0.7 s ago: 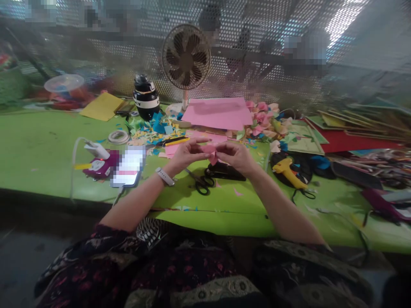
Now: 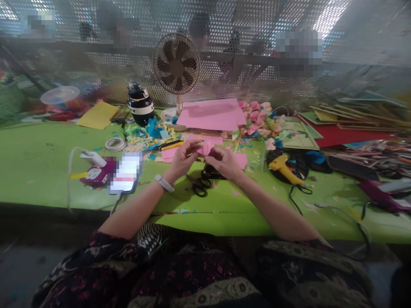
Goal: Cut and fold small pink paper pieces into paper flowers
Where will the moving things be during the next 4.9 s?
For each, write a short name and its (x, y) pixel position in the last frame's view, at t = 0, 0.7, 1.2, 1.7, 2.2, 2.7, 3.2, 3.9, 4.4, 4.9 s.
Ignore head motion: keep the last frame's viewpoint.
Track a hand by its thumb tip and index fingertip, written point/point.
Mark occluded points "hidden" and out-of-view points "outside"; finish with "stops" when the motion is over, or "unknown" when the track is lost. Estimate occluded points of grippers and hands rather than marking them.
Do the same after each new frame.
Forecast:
right hand: (203, 157)/(207, 159) (210, 151)/(213, 149) (209, 151)/(211, 148) (210, 150)/(211, 150) (209, 151)/(211, 151) (209, 153)/(211, 151) (210, 156)/(208, 152) (208, 155)/(202, 154) (201, 159)/(197, 153) (206, 151)/(207, 149)

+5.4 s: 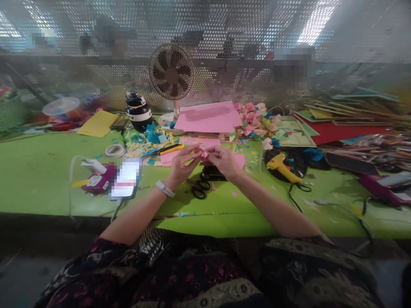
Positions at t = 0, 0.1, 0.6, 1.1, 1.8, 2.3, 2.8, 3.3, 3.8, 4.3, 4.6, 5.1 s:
small folded pink paper flower: (204, 155) (203, 154) (202, 153) (199, 153) (196, 151) (198, 146) (198, 146) (201, 146) stops
left hand: (202, 157)/(204, 155) (200, 156)/(202, 152) (200, 156)/(196, 151) (198, 153)/(197, 151) (195, 153)/(196, 151) (193, 148)/(188, 145) (195, 149)/(188, 146) (196, 150)/(189, 148) (195, 150)/(192, 154) (196, 151)/(192, 151) (195, 151)/(195, 151) (194, 153)/(196, 151)
right hand: (201, 155)/(203, 155) (201, 154)/(203, 155) (201, 153)/(203, 150) (198, 160)/(197, 151) (203, 154)/(203, 155) (209, 151)/(205, 151) (209, 152)/(204, 151) (208, 153)/(203, 151) (211, 153)/(204, 151) (216, 149)/(210, 140) (217, 147)/(214, 144) (214, 145)/(211, 143)

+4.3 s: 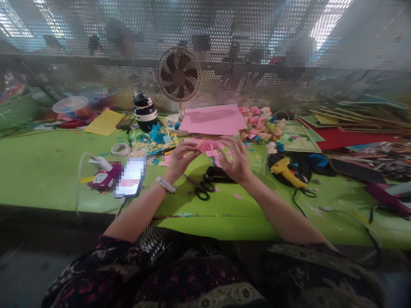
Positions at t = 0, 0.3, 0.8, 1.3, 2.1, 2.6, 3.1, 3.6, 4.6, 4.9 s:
small folded pink paper flower: (209, 147) (208, 147) (208, 149) (209, 151) (211, 155) (209, 154) (207, 156) stops
left hand: (201, 152)/(197, 152) (200, 152)/(200, 152) (199, 154)/(201, 153) (200, 156)/(203, 156) (200, 158)/(204, 158) (203, 156)/(202, 150) (199, 156)/(205, 153) stops
right hand: (220, 151)/(215, 142) (222, 149)/(219, 146) (219, 147)/(216, 145) (220, 151)/(216, 147) (216, 155)/(213, 152) (214, 154)/(210, 153) (215, 156)/(205, 153) stops

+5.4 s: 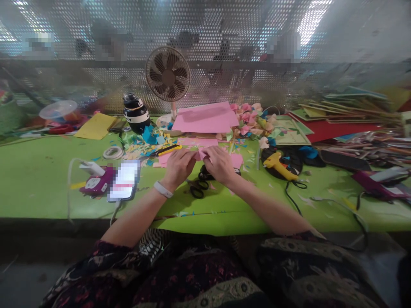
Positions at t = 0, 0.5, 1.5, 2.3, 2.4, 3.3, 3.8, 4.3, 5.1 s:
left hand: (196, 157)/(198, 154) (194, 154)/(197, 151) (202, 167)/(204, 146) (197, 151)/(193, 152) (197, 152)/(194, 150) (196, 156)/(195, 147) (194, 153)/(194, 150) (201, 159)/(199, 152) (197, 157)/(198, 152)
right hand: (203, 154)/(199, 155) (201, 157)/(193, 154) (205, 146)/(199, 153) (199, 152)/(202, 153) (199, 151)/(202, 153) (203, 148)/(207, 152) (204, 156)/(200, 153) stops

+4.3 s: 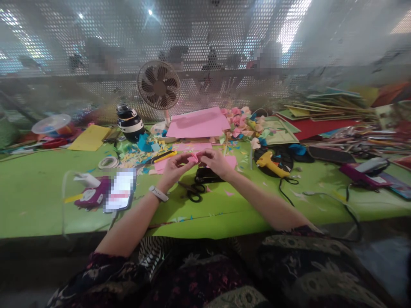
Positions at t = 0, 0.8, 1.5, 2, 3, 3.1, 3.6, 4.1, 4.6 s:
left hand: (195, 163)/(193, 156) (191, 161)/(192, 156) (190, 160)/(193, 157) (189, 161)/(194, 157) (190, 162)/(193, 157) (189, 161)/(193, 157) (192, 162)/(195, 157) (191, 160)/(191, 154) (189, 158)/(188, 162)

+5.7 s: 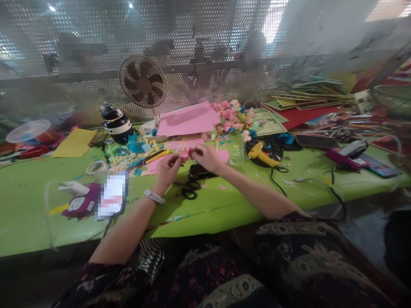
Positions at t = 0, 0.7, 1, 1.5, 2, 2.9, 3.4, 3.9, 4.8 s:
small folded pink paper flower: (184, 153) (203, 141) (186, 155) (171, 149) (171, 148) (179, 153) (191, 161) stops
black stapler: (204, 171) (204, 171) (204, 171) (207, 170) (216, 138) (211, 139) stops
left hand: (183, 158)/(182, 159) (181, 157)/(180, 158) (183, 159)/(182, 159) (173, 152)/(171, 155) (173, 152)/(171, 156) (178, 156)/(176, 160) (187, 166)/(186, 169) (184, 164)/(184, 167) (184, 163)/(182, 169)
right hand: (192, 154)/(191, 157) (206, 144)/(204, 147) (191, 154)/(190, 156) (208, 176)/(204, 171) (217, 141)/(212, 135) (207, 140)/(204, 135) unknown

